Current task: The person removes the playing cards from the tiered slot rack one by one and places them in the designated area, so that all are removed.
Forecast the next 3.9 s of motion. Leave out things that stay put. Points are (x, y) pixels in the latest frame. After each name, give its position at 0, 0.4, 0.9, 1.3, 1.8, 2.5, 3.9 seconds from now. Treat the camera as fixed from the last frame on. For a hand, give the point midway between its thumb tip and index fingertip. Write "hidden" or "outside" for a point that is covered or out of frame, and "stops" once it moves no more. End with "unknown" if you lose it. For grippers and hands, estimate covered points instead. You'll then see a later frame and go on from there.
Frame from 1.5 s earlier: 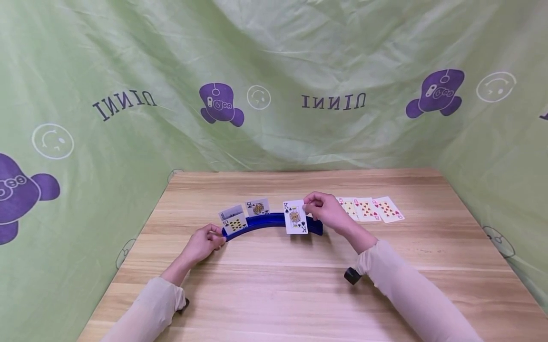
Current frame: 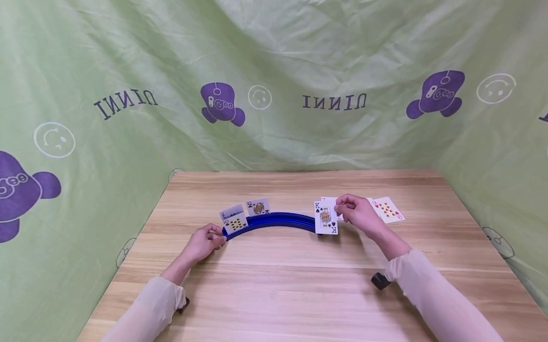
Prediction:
king of spades playing card: (326, 217) (332, 219) (337, 223) (339, 226) (336, 232) (334, 236) (335, 236)
right hand: (336, 207) (343, 209) (348, 212) (349, 217) (347, 223) (348, 228) (333, 219)

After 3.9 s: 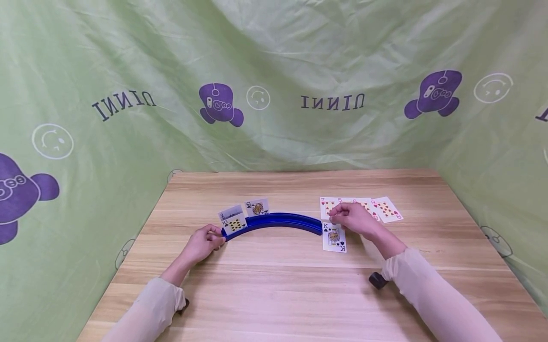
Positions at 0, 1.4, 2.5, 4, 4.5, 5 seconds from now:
right hand: (332, 219) (300, 210) (282, 207) (268, 205) (266, 206) (269, 202)

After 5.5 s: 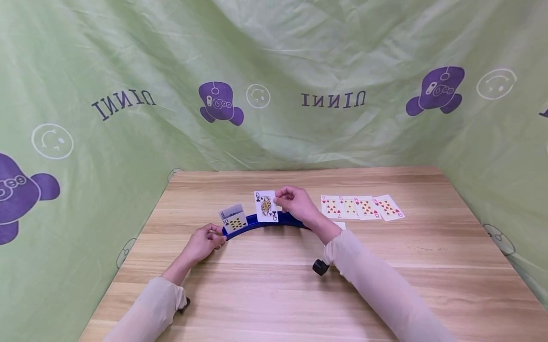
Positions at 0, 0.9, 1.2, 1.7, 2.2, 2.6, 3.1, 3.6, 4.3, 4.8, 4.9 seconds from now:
queen of clubs playing card: (266, 206) (285, 209) (292, 209) (303, 210) (313, 211) (323, 213) (332, 216) (342, 220) (353, 227) (359, 233) (360, 234)
right hand: (274, 200) (294, 201) (301, 201) (312, 202) (324, 203) (334, 205) (344, 209) (355, 213) (366, 217) (369, 223) (370, 225)

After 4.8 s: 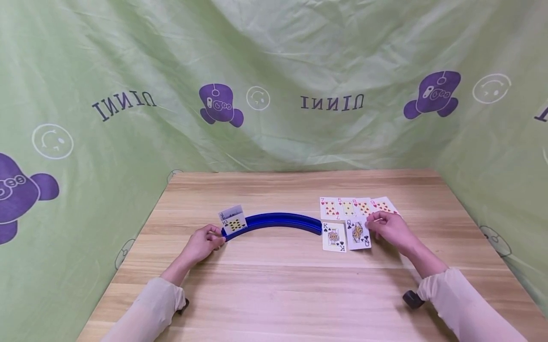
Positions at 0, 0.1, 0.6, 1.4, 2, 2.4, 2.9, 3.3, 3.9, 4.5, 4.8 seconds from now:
right hand: (368, 224) (368, 226) (372, 231) (360, 227) (347, 222) (335, 219) (319, 220) (309, 220) (292, 216) (279, 214) (274, 214)

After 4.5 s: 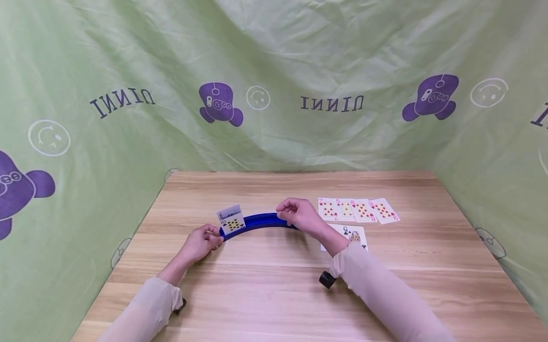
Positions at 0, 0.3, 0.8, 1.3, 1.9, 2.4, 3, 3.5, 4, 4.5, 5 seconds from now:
ten of spades playing card: (233, 223) (233, 223) (233, 223) (233, 223) (233, 223) (233, 223) (234, 224) (239, 221) (246, 226) (259, 222) (272, 221)
right hand: (278, 214) (273, 214) (261, 215) (254, 216) (245, 218) (242, 219) (242, 219) (247, 217) (253, 219) (266, 215) (279, 212)

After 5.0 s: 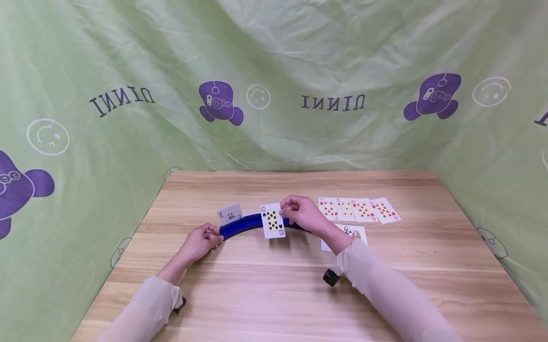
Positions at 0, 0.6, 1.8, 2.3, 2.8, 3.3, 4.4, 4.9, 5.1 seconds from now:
ten of spades playing card: (272, 220) (289, 220) (323, 219) (336, 219) (350, 222) (361, 225) (380, 237) stops
right hand: (280, 212) (297, 211) (335, 211) (348, 212) (363, 214) (374, 216) (391, 230) stops

